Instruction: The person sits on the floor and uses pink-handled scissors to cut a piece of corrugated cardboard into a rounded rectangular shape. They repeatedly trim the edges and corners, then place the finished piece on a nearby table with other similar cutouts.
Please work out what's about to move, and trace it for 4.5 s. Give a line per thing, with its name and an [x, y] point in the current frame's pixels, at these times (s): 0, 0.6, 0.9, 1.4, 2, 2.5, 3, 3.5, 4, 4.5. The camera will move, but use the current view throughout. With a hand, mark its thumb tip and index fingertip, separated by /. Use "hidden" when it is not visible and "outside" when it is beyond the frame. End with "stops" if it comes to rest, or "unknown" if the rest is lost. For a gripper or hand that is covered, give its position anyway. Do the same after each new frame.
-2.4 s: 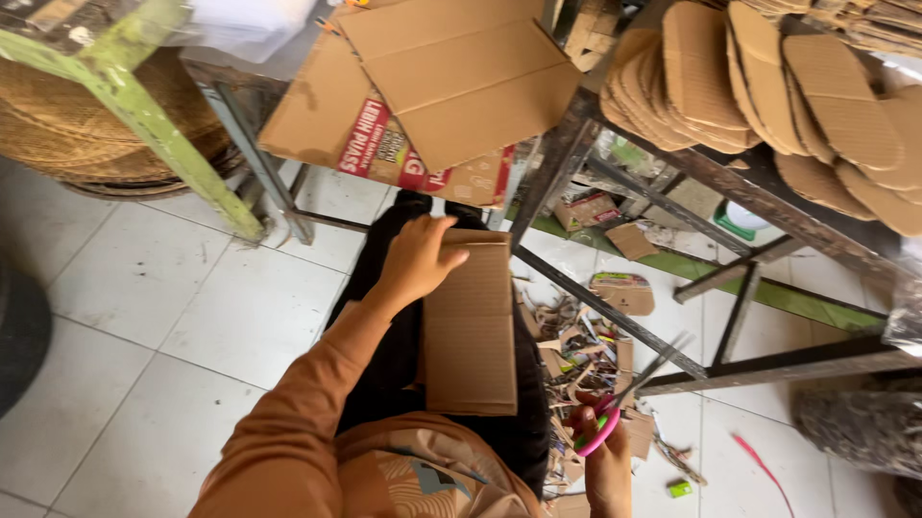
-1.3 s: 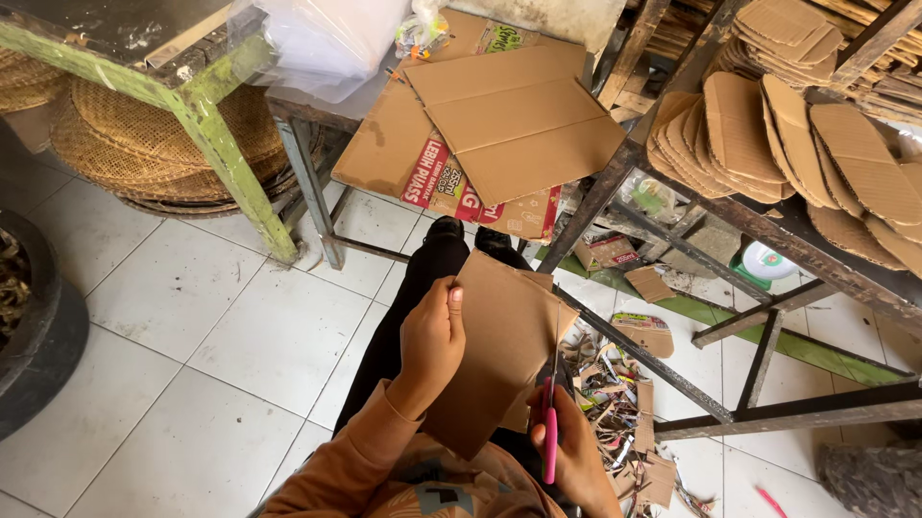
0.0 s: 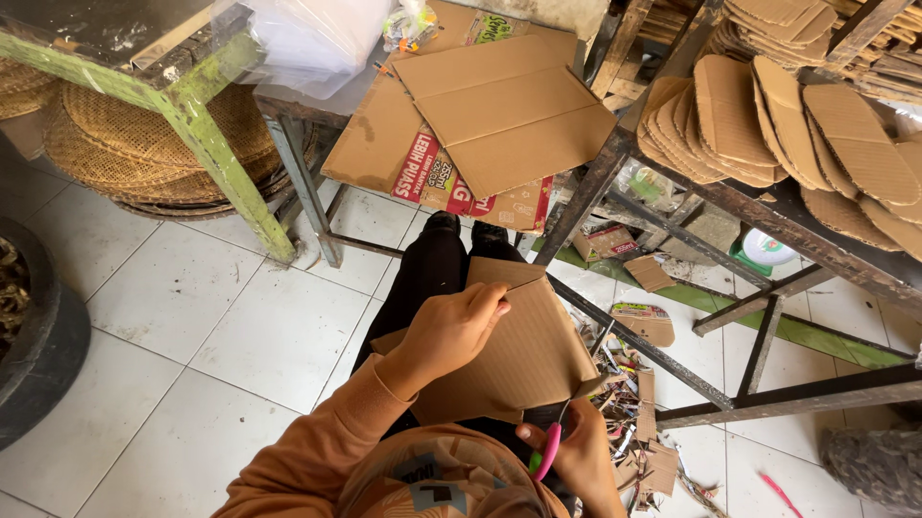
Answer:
pink-handled scissors: [563, 414] [560, 408] [564, 383] [563, 375] [568, 379] [580, 373] [583, 369] [601, 370] [675, 390] [586, 383]
corrugated cardboard piece: [497, 353] [469, 344] [465, 334] [474, 301] [482, 308] [477, 311] [471, 296] [511, 269] [552, 289] [495, 338]
left hand: [506, 308]/[500, 292] [514, 308]/[501, 296] [513, 288]/[508, 262] [525, 355]/[528, 342] [533, 361]/[534, 356] [526, 367]/[531, 363] [515, 366]/[518, 358] [529, 351]/[532, 317] [541, 375]/[553, 325] [461, 285]/[468, 294]
right hand: [519, 429]/[547, 423] [540, 437]/[540, 410] [541, 409]/[544, 416] [547, 402]/[533, 398] [548, 403]/[536, 387] [561, 406]/[554, 378] [558, 399]/[557, 387] [577, 393]/[572, 398] [641, 400]/[628, 393] [547, 413]/[548, 413]

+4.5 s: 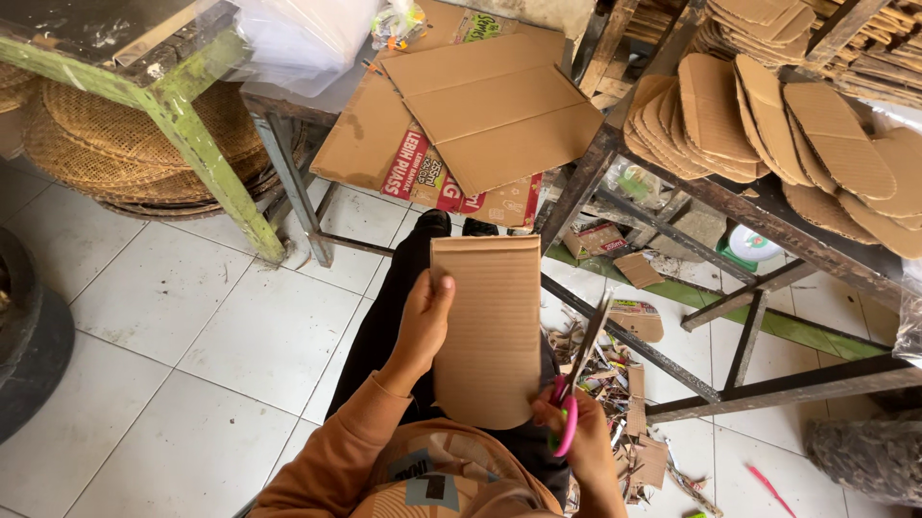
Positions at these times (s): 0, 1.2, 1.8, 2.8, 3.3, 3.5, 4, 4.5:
pink-handled scissors: [576, 374] [555, 384] [561, 383] [558, 372] [546, 363] [540, 362] [546, 358] [550, 356]
corrugated cardboard piece: [486, 331] [490, 347] [483, 341] [465, 312] [464, 285] [457, 282] [455, 290] [453, 297]
left hand: [451, 278]/[458, 288] [463, 279]/[460, 295] [476, 281]/[464, 289] [490, 258]/[468, 238] [517, 345]/[517, 354] [513, 333]/[507, 339] [516, 342]/[515, 342] [512, 354]/[514, 347]
right hand: [538, 404]/[539, 404] [532, 411]/[543, 402] [536, 408]/[539, 406] [540, 393]/[535, 398] [530, 387]/[517, 393] [525, 397]/[511, 390] [529, 384]/[518, 388] [526, 379]/[525, 385]

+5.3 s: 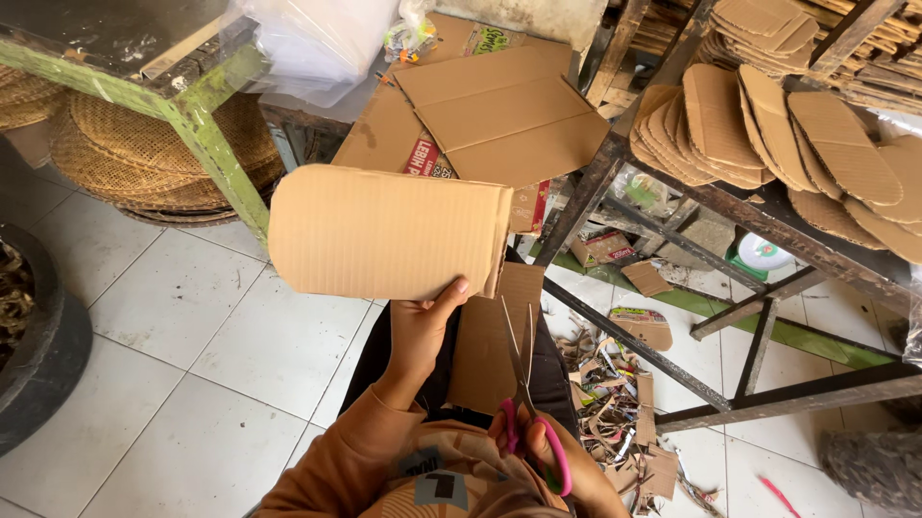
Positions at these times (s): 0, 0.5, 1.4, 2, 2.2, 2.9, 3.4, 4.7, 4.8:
pink-handled scissors: [523, 396] [531, 379] [549, 368] [555, 358] [580, 353] [627, 370] [559, 369] [582, 370] [582, 371]
corrugated cardboard piece: [389, 235] [428, 264] [452, 288] [454, 295] [482, 283] [556, 267] [488, 269] [498, 291] [496, 289]
left hand: [462, 283]/[464, 283] [492, 328]/[489, 331] [491, 356]/[492, 356] [507, 367]/[506, 363] [513, 365]/[512, 351] [549, 348]/[554, 324] [526, 317]/[528, 317] [542, 342]/[540, 352] [540, 342]/[539, 351]
right hand: [541, 428]/[495, 433] [555, 392]/[500, 411] [531, 393]/[528, 367] [545, 390]/[528, 395] [576, 400]/[549, 388] [611, 386]/[593, 408] [541, 398]/[526, 374] [565, 399]/[556, 387] [560, 393]/[557, 390]

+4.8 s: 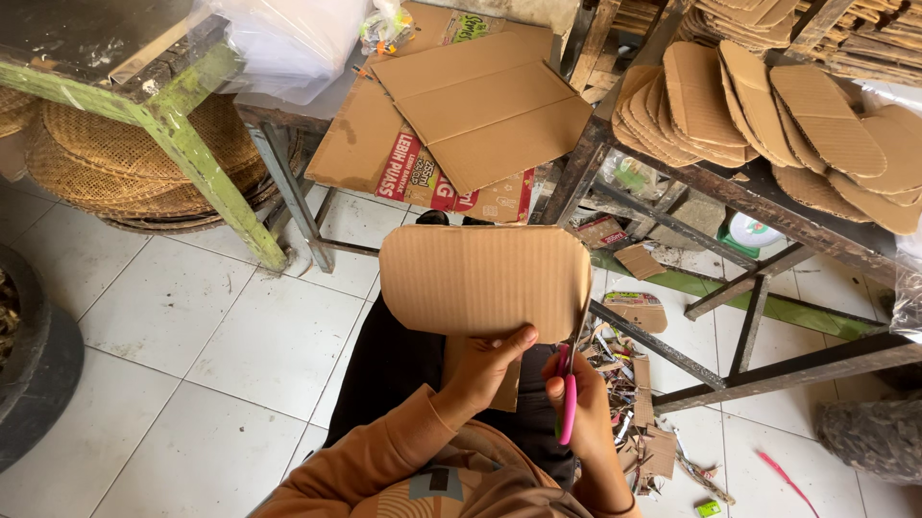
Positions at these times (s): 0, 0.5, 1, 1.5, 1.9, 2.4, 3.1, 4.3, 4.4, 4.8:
pink-handled scissors: [572, 360] [568, 355] [580, 346] [577, 345] [578, 354] [577, 364] [593, 358] [695, 421] [689, 423] [600, 378]
corrugated cardboard piece: [484, 282] [482, 290] [483, 292] [481, 293] [475, 288] [474, 270] [511, 265] [841, 113] [849, 117] [824, 113]
left hand: [530, 333]/[529, 342] [526, 343]/[524, 353] [525, 349]/[525, 351] [517, 353]/[516, 346] [495, 351]/[500, 332] [478, 341]/[489, 316] [492, 336]/[506, 306] [832, 129]/[807, 144] [838, 128]/[823, 99] [477, 297]/[446, 264]
right hand: [550, 383]/[548, 380] [546, 374]/[544, 375] [554, 371]/[552, 375] [554, 368]/[551, 380] [557, 375]/[561, 379] [552, 385]/[571, 387] [577, 387]/[573, 373] [668, 433]/[644, 444] [666, 433]/[645, 442] [570, 398]/[562, 387]

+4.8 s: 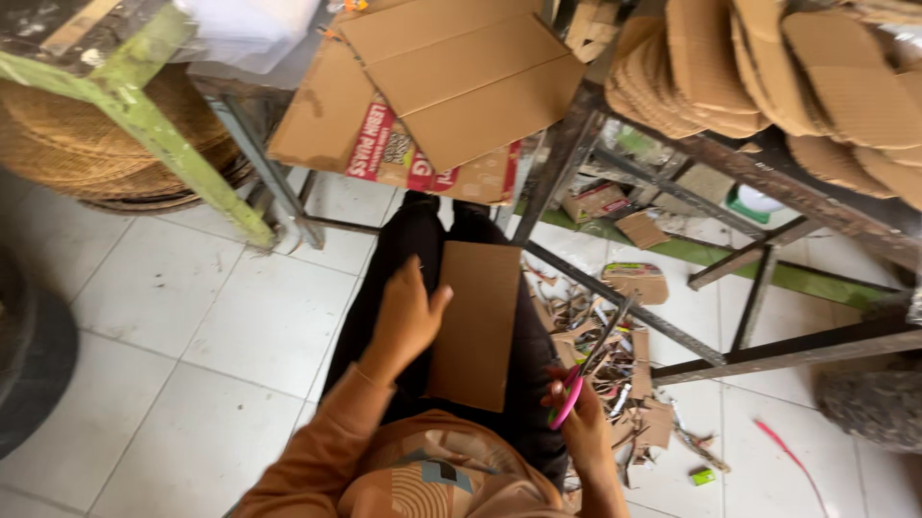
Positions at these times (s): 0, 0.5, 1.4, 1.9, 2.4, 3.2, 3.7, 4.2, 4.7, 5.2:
pink-handled scissors: [588, 363] [560, 351] [541, 358] [553, 361] [554, 370] [548, 366] [550, 367] [555, 339] [541, 327] [547, 343]
corrugated cardboard piece: [474, 325] [452, 290] [463, 320] [459, 318] [442, 310] [422, 315] [422, 336] [423, 319] [442, 259] [433, 224]
left hand: [452, 285]/[418, 250] [427, 269]/[426, 264] [421, 275]/[427, 271] [433, 268]/[435, 256] [443, 260]/[445, 245] [441, 267]/[440, 261] [446, 289]/[441, 282] [447, 267]/[437, 237] [478, 323]/[476, 295] [472, 312]/[455, 266]
right hand: [556, 384]/[549, 371] [537, 376]/[531, 353] [519, 397]/[526, 382] [537, 406]/[526, 381] [543, 418]/[532, 395] [527, 402]/[526, 389] [527, 407]/[531, 389] [532, 375]/[531, 364] [513, 365]/[510, 355] [528, 379]/[518, 384]

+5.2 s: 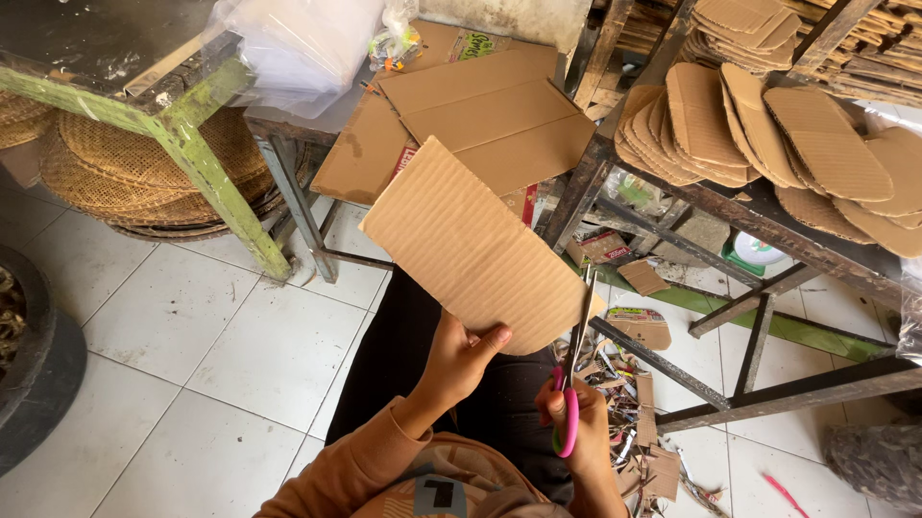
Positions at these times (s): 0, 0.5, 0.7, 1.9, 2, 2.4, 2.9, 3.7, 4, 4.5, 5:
pink-handled scissors: [572, 364] [596, 356] [605, 357] [586, 354] [585, 355] [603, 356] [587, 365] [562, 368] [572, 372] [562, 383] [562, 385]
corrugated cardboard piece: [478, 248] [513, 245] [520, 248] [492, 267] [492, 269] [504, 265] [492, 321] [496, 343] [492, 340] [471, 334] [463, 342]
left hand: [506, 330]/[491, 289] [522, 326]/[502, 272] [530, 325]/[508, 276] [523, 333]/[509, 299] [523, 334]/[510, 301] [523, 339]/[500, 294] [452, 290]/[463, 295] [465, 291]/[467, 303] [479, 290]/[473, 294] [485, 294]/[469, 290] [491, 303]/[470, 298]
right hand: [556, 395]/[542, 405] [570, 385]/[567, 390] [579, 379]/[572, 394] [531, 381]/[585, 375] [532, 384]/[582, 373] [572, 377]/[564, 380] [546, 387]/[548, 387] [536, 392]/[546, 401] [548, 407]/[555, 383] [535, 413]/[559, 387] [534, 420]/[562, 399]

